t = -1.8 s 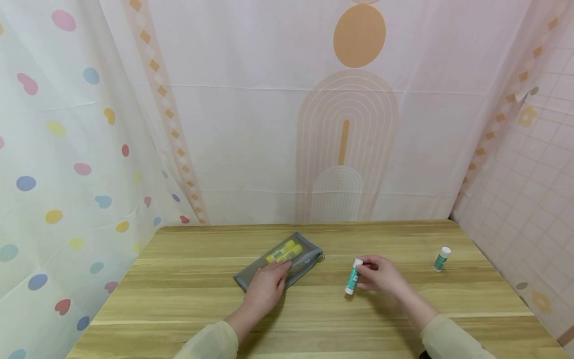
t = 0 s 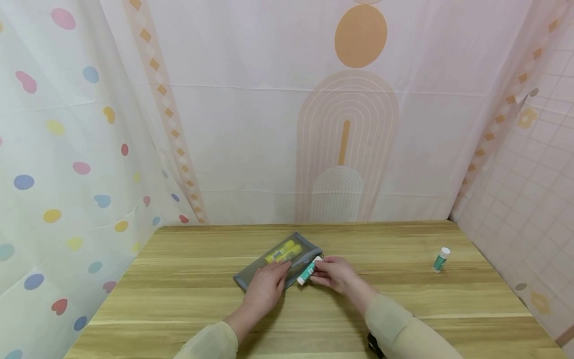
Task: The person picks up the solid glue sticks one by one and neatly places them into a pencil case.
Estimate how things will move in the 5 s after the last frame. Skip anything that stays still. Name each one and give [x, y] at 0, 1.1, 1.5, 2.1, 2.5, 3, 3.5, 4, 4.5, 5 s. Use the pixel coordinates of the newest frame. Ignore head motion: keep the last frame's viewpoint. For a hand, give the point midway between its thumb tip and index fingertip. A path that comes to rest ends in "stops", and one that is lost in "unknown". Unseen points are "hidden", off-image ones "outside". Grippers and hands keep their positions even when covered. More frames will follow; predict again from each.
green and white glue stick: [309, 271] [298, 268] [295, 261] stops
right hand: [301, 262] [292, 264] [292, 265] [298, 263] [301, 262] [305, 261] [311, 261] [317, 260] [329, 256] [343, 252]

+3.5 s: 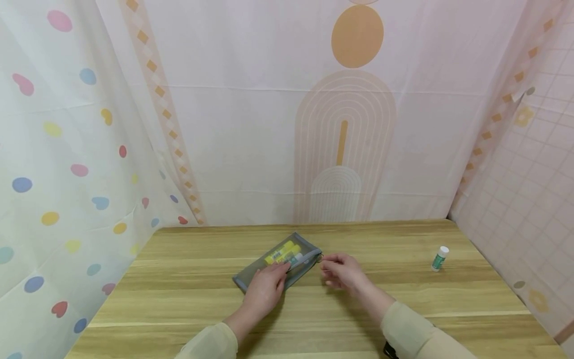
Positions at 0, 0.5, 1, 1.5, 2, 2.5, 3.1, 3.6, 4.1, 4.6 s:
right hand: [310, 261] [316, 260] [328, 256] [341, 252] [357, 250] [379, 248] [408, 245] [424, 242] [433, 243] [432, 246]

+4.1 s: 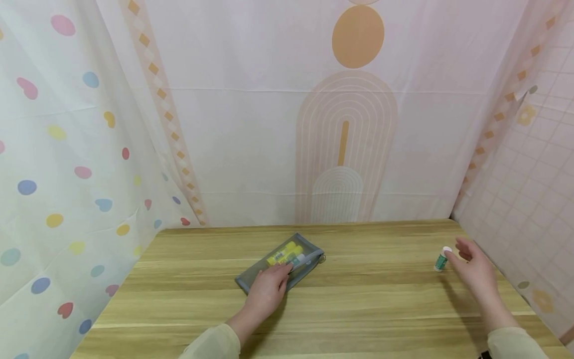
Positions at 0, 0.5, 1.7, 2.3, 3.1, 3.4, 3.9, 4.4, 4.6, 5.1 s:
green and white glue stick: [442, 259] [442, 259] [443, 259] [442, 259] [437, 260] [434, 261] [419, 262] [399, 265] [391, 264] [371, 263]
right hand: [436, 243] [435, 247] [430, 250] [431, 250] [429, 250] [424, 251] [407, 253] [386, 255] [379, 253] [359, 255]

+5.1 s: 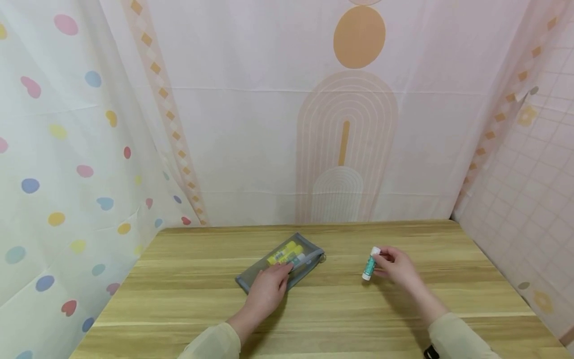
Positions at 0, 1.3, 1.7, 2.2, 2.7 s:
green and white glue stick: [371, 263] [324, 272] [318, 274] [309, 275] hidden
right hand: [359, 255] [314, 261] [308, 263] [299, 265] unknown

